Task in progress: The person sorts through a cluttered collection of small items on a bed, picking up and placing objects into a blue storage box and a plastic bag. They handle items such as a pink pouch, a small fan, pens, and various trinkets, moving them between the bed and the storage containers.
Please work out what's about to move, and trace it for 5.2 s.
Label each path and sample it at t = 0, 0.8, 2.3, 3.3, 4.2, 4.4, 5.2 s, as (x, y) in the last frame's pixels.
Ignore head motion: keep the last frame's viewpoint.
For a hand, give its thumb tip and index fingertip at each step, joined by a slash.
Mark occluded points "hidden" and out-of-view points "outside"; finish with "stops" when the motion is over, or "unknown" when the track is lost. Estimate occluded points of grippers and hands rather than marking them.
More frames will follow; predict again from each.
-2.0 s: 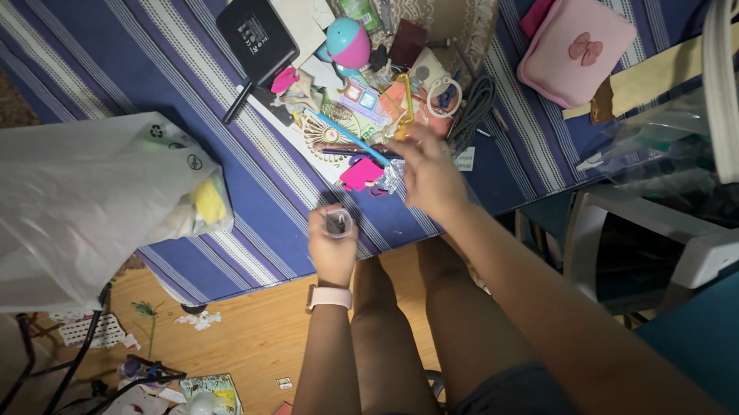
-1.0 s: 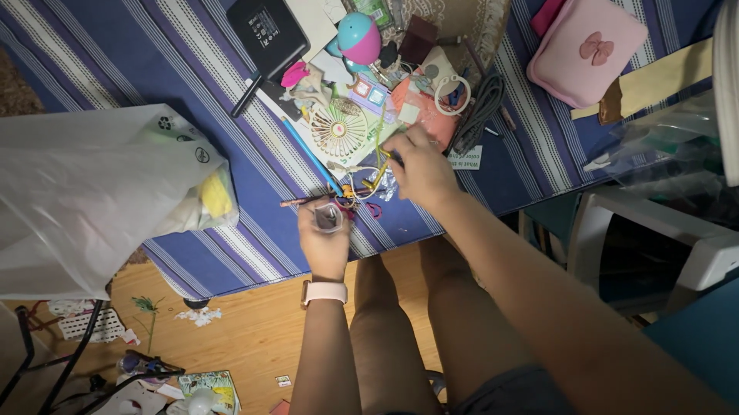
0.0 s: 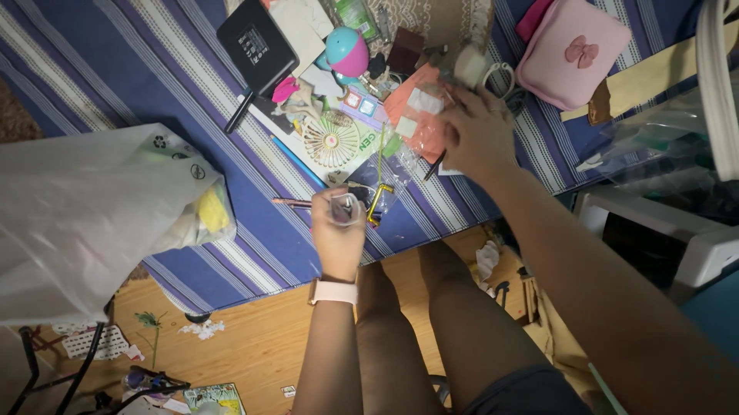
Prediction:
small clear plastic pouch: (343, 209) (361, 205) (382, 199) (383, 205) (369, 207) (368, 209) (374, 212)
orange handwritten note: (416, 112) (414, 125) (414, 125) (414, 125) (476, 105) (494, 91) (464, 95)
white plastic ring: (499, 81) (487, 95) (487, 95) (487, 95) hidden hidden hidden
left hand: (361, 203)/(344, 193) (378, 201)/(363, 188) (394, 194)/(381, 179) (396, 199)/(384, 188) (385, 204)/(368, 192) (386, 206)/(367, 195) (388, 210)/(372, 197)
right hand: (453, 136)/(444, 124) (407, 171)/(391, 144) (437, 76)/(437, 61) (397, 193)/(389, 184) (476, 132)/(495, 117) (495, 116)/(508, 104) (450, 147)/(445, 144)

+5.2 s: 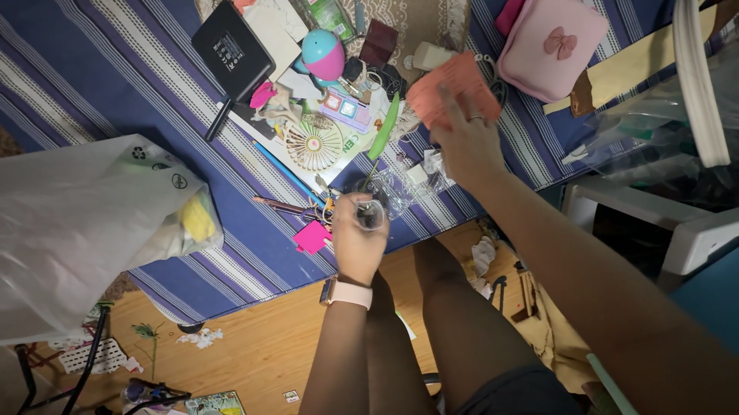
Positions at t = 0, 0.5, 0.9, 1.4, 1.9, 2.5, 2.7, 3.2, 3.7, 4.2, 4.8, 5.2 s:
small clear plastic pouch: (369, 214) (370, 213) (365, 216) (373, 227) (436, 135) (426, 137) (420, 134) (428, 117) (417, 115) (370, 119) (356, 126) (358, 120)
black rectangular case: (232, 51) (232, 51) (232, 51) (232, 51) (232, 51) (232, 51) (232, 51) (232, 51) (197, 42) (166, 37) (156, 30) (156, 30)
white paper note: (276, 27) (276, 27) (276, 27) (276, 27) (276, 27) (276, 27) (276, 27) (276, 27) (276, 27) (276, 27) (278, 32) (169, 99)
blue and pink egg-shaped toy: (323, 54) (323, 54) (323, 54) (323, 54) (323, 54) (323, 54) (323, 54) (385, 24) (363, 51) stops
small green bottle: (328, 16) (328, 16) (328, 16) (328, 16) (328, 16) (328, 16) (328, 16) outside outside stops
small maroon box: (378, 43) (378, 43) (378, 43) (378, 43) (378, 43) (378, 43) (378, 43) (426, 11) (409, 28) stops
left hand: (384, 212)/(367, 199) (384, 206)/(368, 196) (386, 213)/(368, 195) (394, 236)/(372, 211) (371, 221)/(387, 194) (384, 218)/(389, 181) (383, 161)/(380, 113) (424, 74)/(379, 9) (294, 79)/(208, 29) (213, 69)/(149, 39) (292, 70)/(276, 46) (199, 122)/(184, 118)
right hand: (443, 145)/(439, 143) (413, 155)/(417, 144) (388, 228)/(379, 208) (404, 231)/(407, 222) (463, 160)/(473, 138) (454, 148)/(459, 126) (446, 144)/(451, 113) (451, 142)/(455, 113) (443, 141)/(447, 116) (413, 142)/(409, 111) (402, 134)/(396, 108) (406, 127)/(403, 102)

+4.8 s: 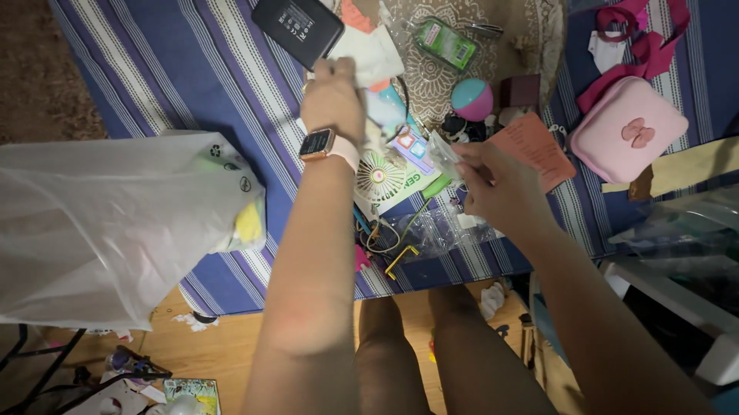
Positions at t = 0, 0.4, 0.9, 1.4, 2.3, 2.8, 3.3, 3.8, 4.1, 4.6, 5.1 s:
small clear plastic pouch: (445, 156) (449, 147) (411, 184) (372, 223) (320, 230) (320, 226) (302, 216) stops
green, blue and white booklet: (383, 176) (383, 176) (383, 176) (383, 176) (383, 176) (383, 176) (383, 176) (357, 185) (381, 293) outside outside
white paper note: (367, 55) (249, 93) (215, 136) stops
left hand: (358, 90)/(349, 65) (256, 118)/(242, 111) (382, 215)/(376, 180) (358, 235)/(357, 233) (317, 248)/(313, 247) (307, 231)/(313, 225) (357, 169)/(353, 167) (342, 170)/(328, 177) (318, 210)/(300, 212) (379, 284)/(371, 256) outside
right hand: (458, 170)/(458, 146) (464, 164)/(465, 141) (436, 196)/(429, 181) (381, 228)/(382, 219) (325, 239)/(326, 235) (326, 230)/(333, 226) (408, 194)/(404, 181) (410, 212)/(404, 197) (402, 248)/(397, 210) (459, 272)/(485, 201) outside

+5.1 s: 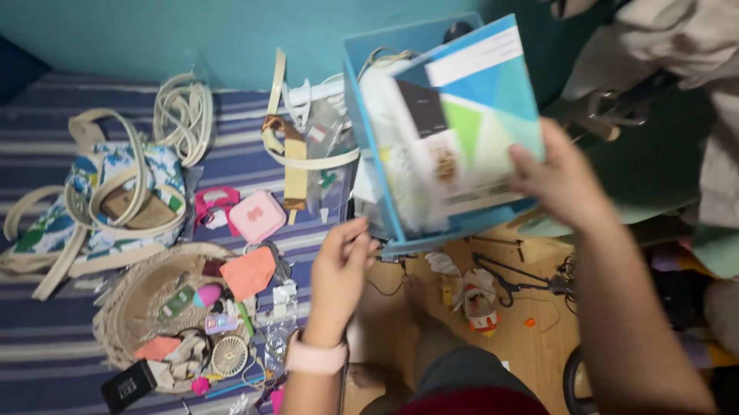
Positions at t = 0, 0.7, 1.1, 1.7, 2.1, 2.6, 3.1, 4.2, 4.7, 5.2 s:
green, blue and white booklet: (468, 124) (519, 148) (522, 167) (510, 185) (490, 168) (444, 217) (410, 201) hidden hidden hidden
pink pouch with bow: (257, 217) (257, 217) (257, 217) (257, 217) (257, 217) (257, 217) (257, 217) (257, 217) (257, 217) (299, 187)
coiled gray cable: (277, 263) (277, 263) (277, 263) (277, 263) (277, 263) hidden hidden (296, 214) (259, 264) (268, 273)
white and yellow cloth: (393, 150) (414, 188) (477, 116) (457, 103) (454, 92) (450, 105) (450, 105) hidden hidden hidden
left hand: (365, 239)/(364, 224) (439, 196)/(409, 169) (475, 135)/(453, 98) (463, 108)/(444, 95) (466, 125)/(462, 107) (433, 168)/(431, 158) (349, 189)/(345, 184) (308, 275)/(308, 271) (296, 264)/(294, 264) (301, 285)/(303, 282)
right hand: (514, 156)/(514, 137) (501, 208)/(513, 164) (503, 197)/(512, 168) (502, 206)/(501, 189) (522, 191)/(508, 177) (444, 209)/(422, 188) (374, 165)/(383, 162) (328, 232)/(334, 223) (332, 215)/(336, 219) (324, 195)/(332, 182)

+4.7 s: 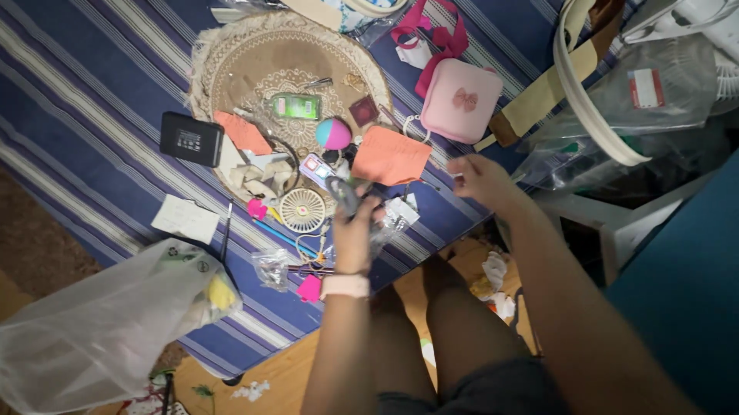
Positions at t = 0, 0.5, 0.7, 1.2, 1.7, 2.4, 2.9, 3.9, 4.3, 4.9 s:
orange handwritten note: (390, 157) (390, 157) (390, 157) (376, 162) (349, 233) (315, 260) stops
blue pencil: (286, 240) (286, 240) (286, 240) (286, 240) (286, 240) (245, 224) (251, 231) (348, 255) (222, 239) (262, 281)
yellow pencil: (275, 214) (275, 214) (275, 214) (275, 214) (275, 214) (252, 216) (237, 218) (343, 228) (226, 214) (257, 247)
thin black paintbrush: (226, 231) (226, 231) (226, 231) (226, 231) (226, 231) (226, 231) (226, 231) (226, 231) (220, 223) (258, 228)
red patterned pencil: hidden hidden hidden hidden (412, 191) (412, 191) (412, 191) (409, 159) (373, 199) (282, 227)
mauve pen: (390, 119) (390, 119) hidden hidden hidden hidden (443, 182) (380, 191) (348, 195) (278, 224)
coiled gray cable: (346, 198) (353, 230) (353, 232) (348, 232) (305, 273) stops
left hand: (372, 198)/(365, 187) (361, 226)/(362, 220) (363, 228)/(365, 224) (372, 240)/(358, 230) (267, 242)/(256, 218) (282, 211)/(271, 211) (273, 222)/(264, 220) (368, 219)/(368, 206) (242, 234)/(231, 221) (283, 223)/(304, 222)
right hand: (456, 164)/(451, 168) (461, 122)/(480, 108) (449, 111)/(458, 94) (416, 170)/(431, 136) (413, 231)/(413, 215) (453, 207)/(471, 199) (451, 213)/(459, 203) (410, 188)/(420, 154) (369, 224)/(367, 219) (313, 255)/(311, 223)

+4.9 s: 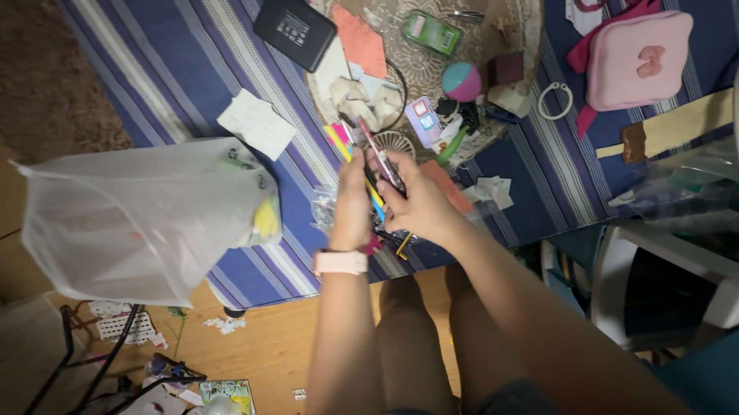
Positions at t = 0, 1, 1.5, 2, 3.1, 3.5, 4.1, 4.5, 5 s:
blue pencil: (372, 198) (328, 159) (311, 143) (257, 83) stops
yellow pencil: (350, 161) (347, 167) (281, 109) (243, 40) stops
thin black paintbrush: (352, 141) (311, 120) (298, 114) hidden (256, 66) stops
red patterned pencil: (375, 148) (356, 163) (290, 118) (242, 53) stops
mauve pen: (367, 144) (347, 151) (284, 100) hidden (257, 46) stops
torn orange paper with clear wrapper: (359, 40) (359, 40) (359, 40) (359, 40) (451, 53) (474, 82) (467, 84) (440, 94) (403, 95)
purple cartoon character cutout: hidden hidden hidden hidden hidden hidden (358, 99) (359, 115) (364, 97)
bunch of white cards and cream fabric: (358, 95) (358, 95) (358, 95) (358, 95) (358, 95) (349, 51) (338, 70) (325, 95) (343, 116)
left hand: (355, 149)/(374, 155) (372, 173)/(374, 164) (309, 114)/(304, 117) (322, 69)/(300, 46) (441, 92)/(431, 46) (376, 94)/(350, 35) (334, 95)/(345, 64) (332, 112)/(348, 92) (346, 93)/(358, 71)
right hand: (381, 194)/(383, 158) (381, 210)/(380, 153) (410, 213)/(402, 163) (444, 84)/(443, 57) (435, 84)/(433, 57) (477, 101)/(486, 74) (479, 87)/(475, 67) (466, 98)/(464, 68) (425, 84)/(402, 70)

